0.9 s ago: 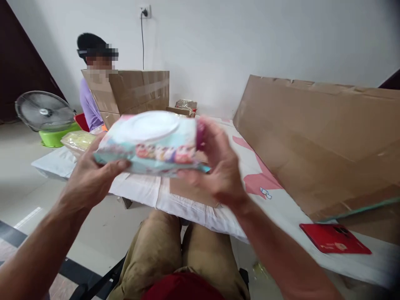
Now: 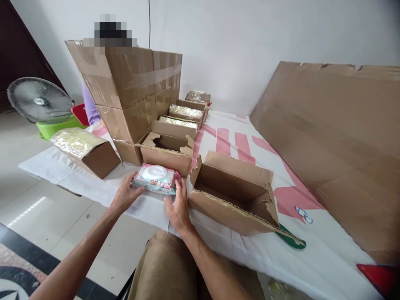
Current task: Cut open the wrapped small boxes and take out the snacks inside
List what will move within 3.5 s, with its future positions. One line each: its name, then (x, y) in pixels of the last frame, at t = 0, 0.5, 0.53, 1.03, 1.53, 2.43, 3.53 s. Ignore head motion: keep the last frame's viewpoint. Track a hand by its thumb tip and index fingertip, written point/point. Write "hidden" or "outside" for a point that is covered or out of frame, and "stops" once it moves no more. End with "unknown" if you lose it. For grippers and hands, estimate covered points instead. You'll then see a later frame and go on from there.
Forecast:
open small cardboard box with yellow tape: (233, 193) (233, 193) (233, 193) (233, 193) (241, 210) (145, 190) (158, 173)
left hand: (145, 185)/(140, 173) (148, 185)/(136, 173) (147, 187)/(134, 174) (194, 206)/(182, 180) (207, 215)/(192, 192) (125, 204)/(102, 188) (168, 202)/(142, 185)
right hand: (166, 198)/(174, 177) (166, 207)/(174, 184) (166, 212)/(172, 188) (275, 286)/(264, 280) (263, 245)/(269, 221) (174, 225)/(181, 200) (189, 201)/(188, 183)

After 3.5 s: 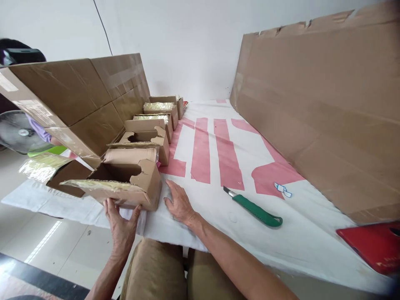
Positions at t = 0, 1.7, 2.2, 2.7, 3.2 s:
open small cardboard box with yellow tape: (122, 179) (138, 150) stops
small cardboard box wrapped in yellow tape: (53, 172) (53, 172) (61, 190) (73, 214) (88, 209)
right hand: (167, 199)/(164, 181) (170, 194)/(166, 184) (167, 187)/(161, 184) (165, 181)/(163, 184) (160, 182)/(158, 186)

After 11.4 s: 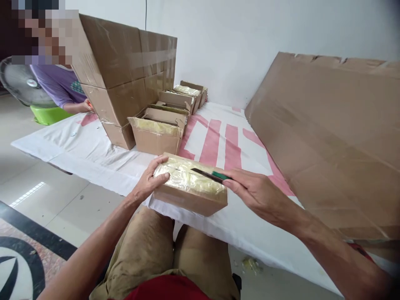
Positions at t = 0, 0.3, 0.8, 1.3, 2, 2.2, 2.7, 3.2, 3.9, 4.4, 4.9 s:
small cardboard box wrapped in yellow tape: (189, 185) (189, 187) (188, 185) (189, 184) (191, 187) (190, 187) (190, 187) (191, 192) (192, 184) (195, 197) (204, 163)
green utility knife: (216, 176) (184, 167) (186, 172) (207, 183) (234, 198) (246, 207) stops
white Super Meal snack pouches: hidden hidden hidden hidden hidden hidden hidden (184, 190) (183, 186) (209, 152) (217, 163)
left hand: (170, 174)/(168, 159) (163, 178)/(166, 159) (163, 179)/(166, 159) (163, 178)/(166, 162) (163, 182)/(156, 171) (164, 182)/(156, 171) (152, 185)/(148, 170) (164, 195)/(168, 185) (162, 197)/(169, 186) (166, 198)/(170, 186) (195, 181)/(192, 164)
right hand: (225, 177)/(212, 178) (190, 169)/(188, 171) (191, 173)/(197, 178) unknown

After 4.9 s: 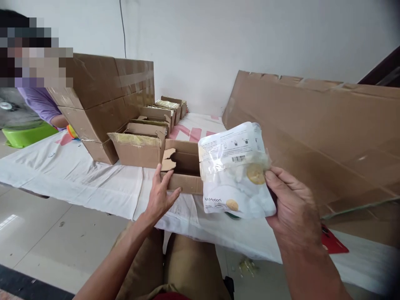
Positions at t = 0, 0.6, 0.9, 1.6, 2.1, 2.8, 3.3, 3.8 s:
small cardboard box wrapped in yellow tape: (182, 168) (196, 160) stops
white Super Meal snack pouches: (184, 165) (192, 178) (182, 175) (118, 146) (138, 160) (140, 161) (139, 161) (134, 159)
left hand: (176, 186)/(171, 171) (187, 198)/(178, 178) (168, 192)/(171, 173) (90, 160)/(89, 149) (124, 164)/(124, 160) (127, 165)/(124, 160) (124, 165)/(123, 161) (120, 164)/(119, 158)

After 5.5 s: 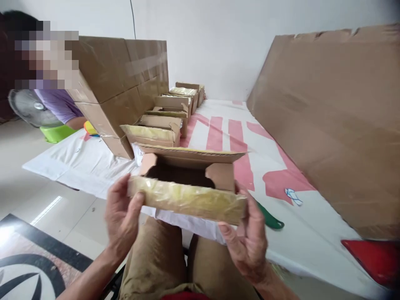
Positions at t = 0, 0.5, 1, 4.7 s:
small cardboard box wrapped in yellow tape: (188, 185) (143, 173) (138, 169) (158, 161)
left hand: (140, 190)/(129, 175) (104, 181)/(111, 180) (131, 189)/(120, 181) (37, 159)/(57, 163)
right hand: (219, 220)/(238, 190) (165, 199)/(174, 181) (163, 199)/(170, 179) (100, 193)/(106, 169)

